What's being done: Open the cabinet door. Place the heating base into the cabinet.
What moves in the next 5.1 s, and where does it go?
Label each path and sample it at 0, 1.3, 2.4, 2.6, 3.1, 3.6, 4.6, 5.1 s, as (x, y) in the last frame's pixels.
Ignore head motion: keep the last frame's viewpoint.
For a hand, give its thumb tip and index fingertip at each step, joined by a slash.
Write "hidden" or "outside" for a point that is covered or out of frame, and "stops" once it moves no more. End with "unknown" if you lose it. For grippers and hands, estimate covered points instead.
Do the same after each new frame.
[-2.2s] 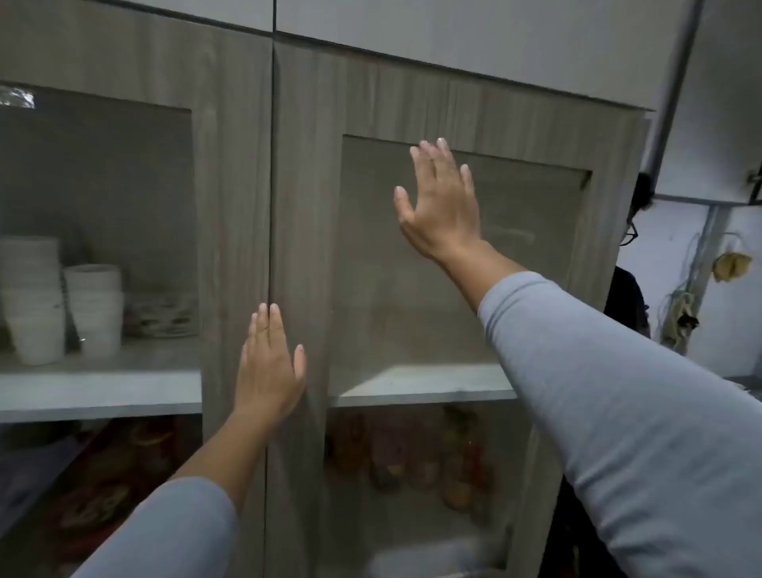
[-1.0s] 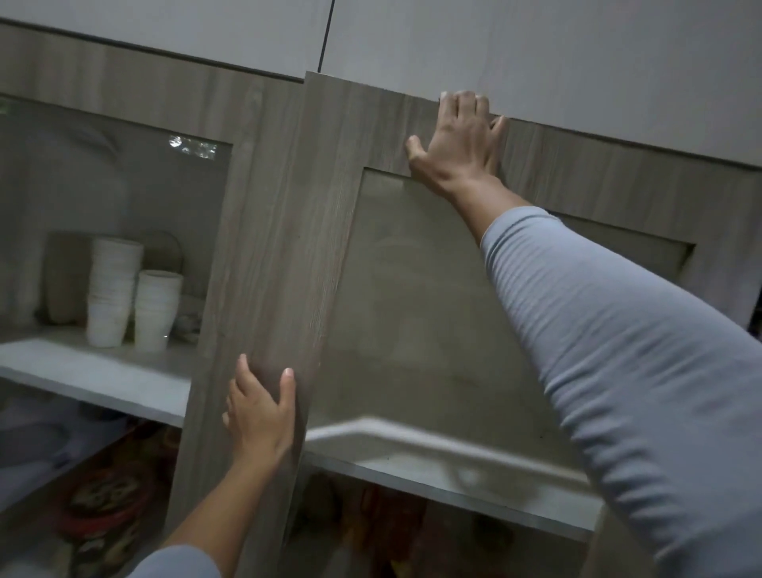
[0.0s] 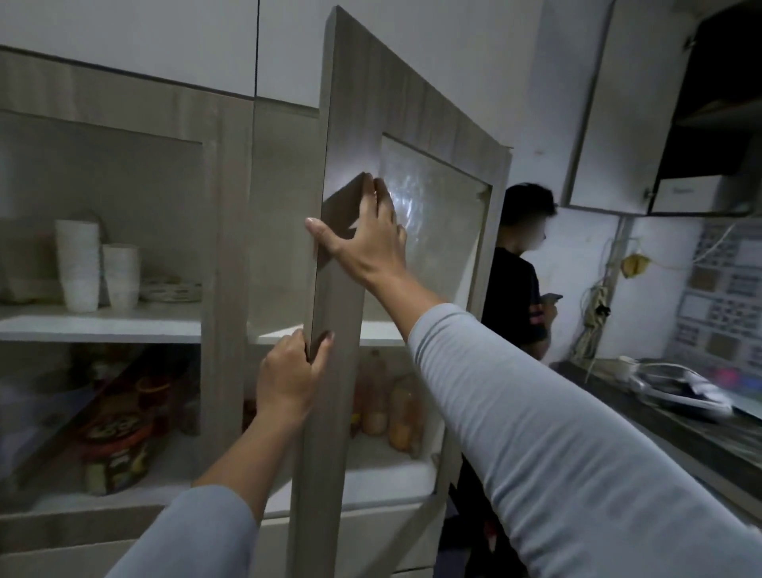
wood-framed glass cabinet door: (399, 352) (606, 394) (646, 373) stops
left hand: (324, 334)/(307, 357) outside (444, 448)/(419, 397) (350, 435)/(327, 387) (115, 454)/(85, 407) outside outside outside
right hand: (310, 217)/(371, 173) outside (521, 405)/(527, 377) (428, 403)/(436, 377) (214, 400)/(227, 376) (8, 438)/(10, 420) outside outside

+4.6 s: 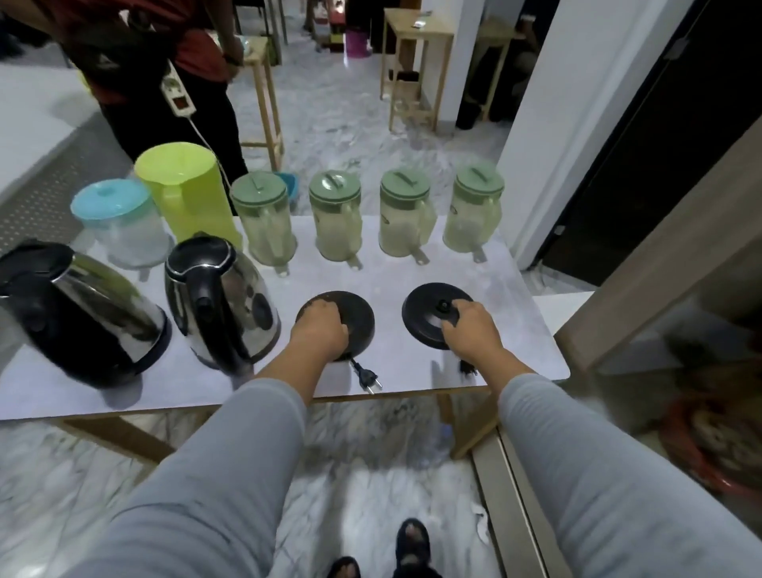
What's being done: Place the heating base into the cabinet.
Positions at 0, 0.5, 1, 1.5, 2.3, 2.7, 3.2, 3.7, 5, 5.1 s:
round black heating base: (336, 324) (336, 321) (343, 314) (364, 305) outside outside hidden hidden hidden hidden
round black heating base: (437, 315) (439, 316) (442, 317) (467, 349) outside hidden hidden hidden hidden hidden
left hand: (339, 324)/(328, 313) (344, 319)/(336, 303) (342, 308)/(337, 298) (366, 301)/(369, 282) outside unknown
right hand: (446, 319)/(454, 300) (443, 310)/(439, 294) (447, 311)/(444, 296) (471, 347)/(479, 330) outside unknown

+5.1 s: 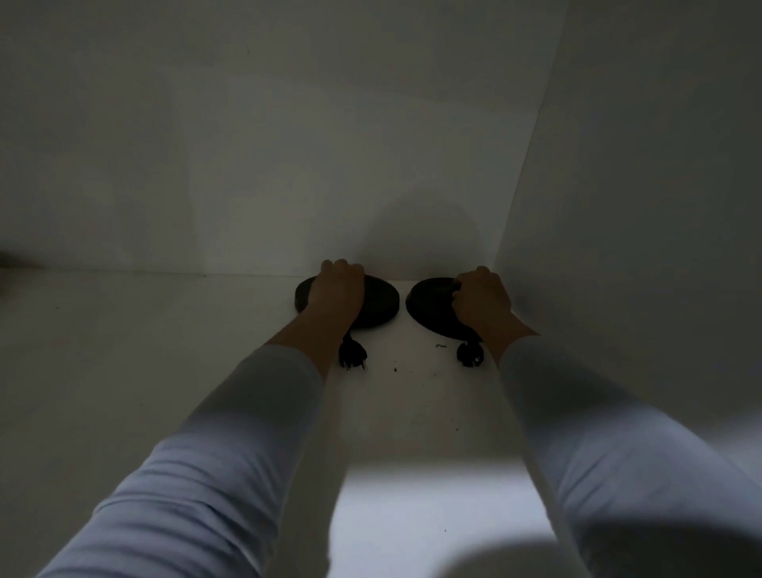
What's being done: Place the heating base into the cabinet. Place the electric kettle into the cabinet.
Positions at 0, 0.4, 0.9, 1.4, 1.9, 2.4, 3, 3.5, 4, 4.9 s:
round black heating base: (452, 307) (451, 304) (467, 330) stops
left hand: (348, 284)/(347, 274) (344, 281)/(339, 257) (254, 312)/(250, 279) outside unknown
right hand: (460, 293)/(459, 286) (453, 284)/(455, 257) (411, 301)/(416, 275) outside unknown

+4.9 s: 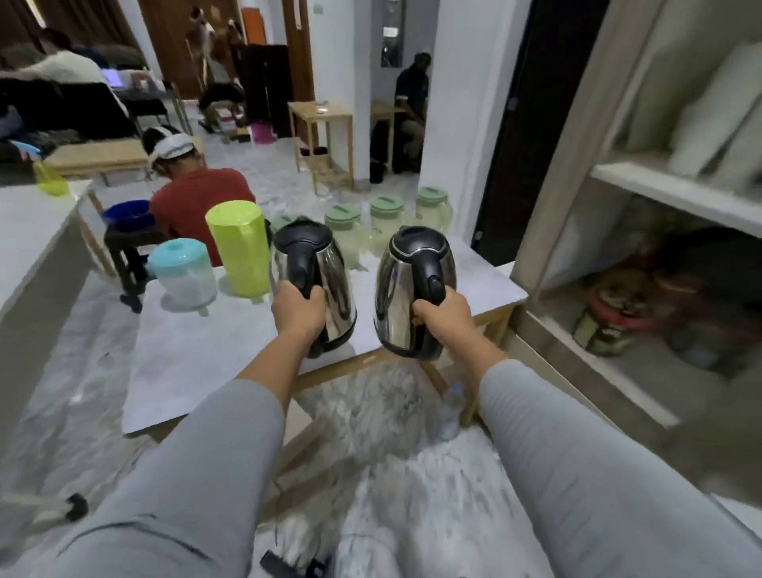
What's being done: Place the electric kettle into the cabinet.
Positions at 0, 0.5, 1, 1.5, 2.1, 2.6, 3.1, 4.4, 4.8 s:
steel electric kettle: (312, 284) (539, 292) outside outside outside outside outside outside outside
steel electric kettle: (416, 292) (675, 357) outside hidden hidden hidden hidden outside outside
left hand: (315, 286)/(299, 288) (559, 269)/(527, 275) outside unknown
right hand: (420, 305)/(422, 302) (707, 359)/(713, 359) outside unknown

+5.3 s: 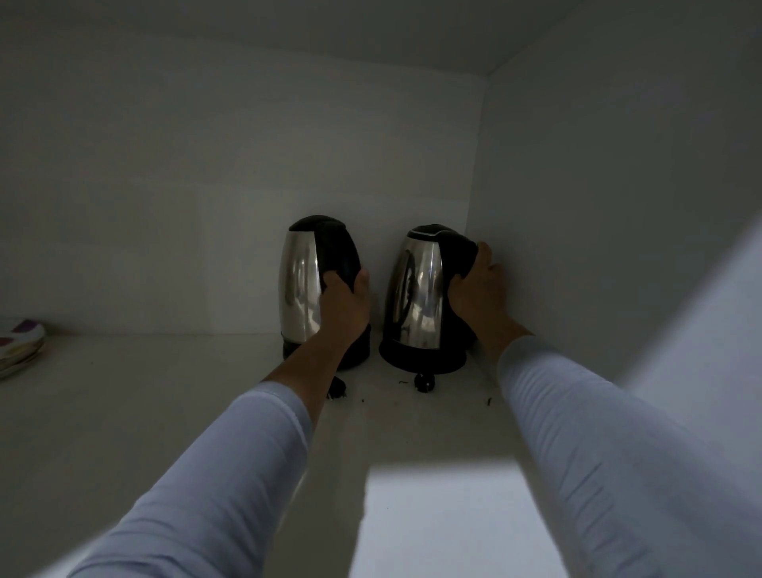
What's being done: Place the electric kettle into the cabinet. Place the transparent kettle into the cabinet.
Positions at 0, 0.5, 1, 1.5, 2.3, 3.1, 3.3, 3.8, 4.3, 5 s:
left hand: (363, 269)/(336, 271) (340, 274)/(315, 276) (199, 345)/(180, 330) outside unknown
right hand: (460, 276)/(483, 244) (456, 271)/(495, 236) (375, 370)/(412, 346) outside/(144, 515) unknown

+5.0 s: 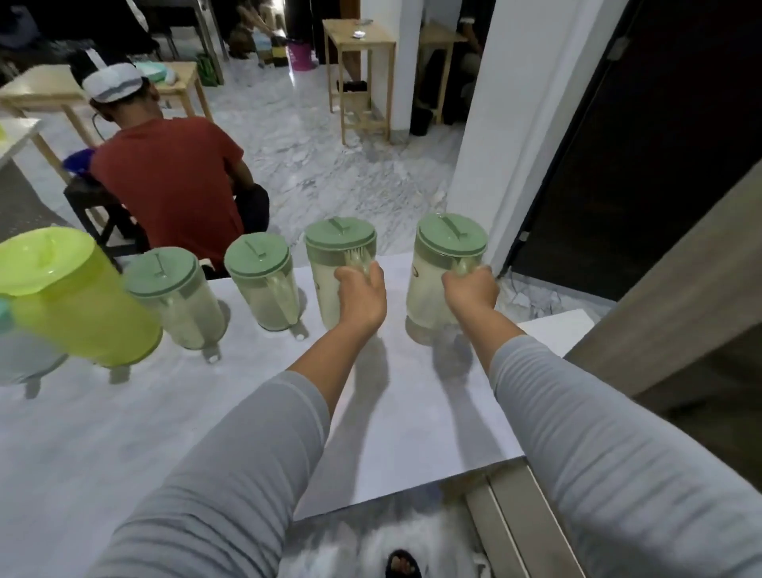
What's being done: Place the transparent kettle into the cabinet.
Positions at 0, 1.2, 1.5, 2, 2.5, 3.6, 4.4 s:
transparent kettle with green lid: (342, 272) outside hidden hidden hidden hidden hidden

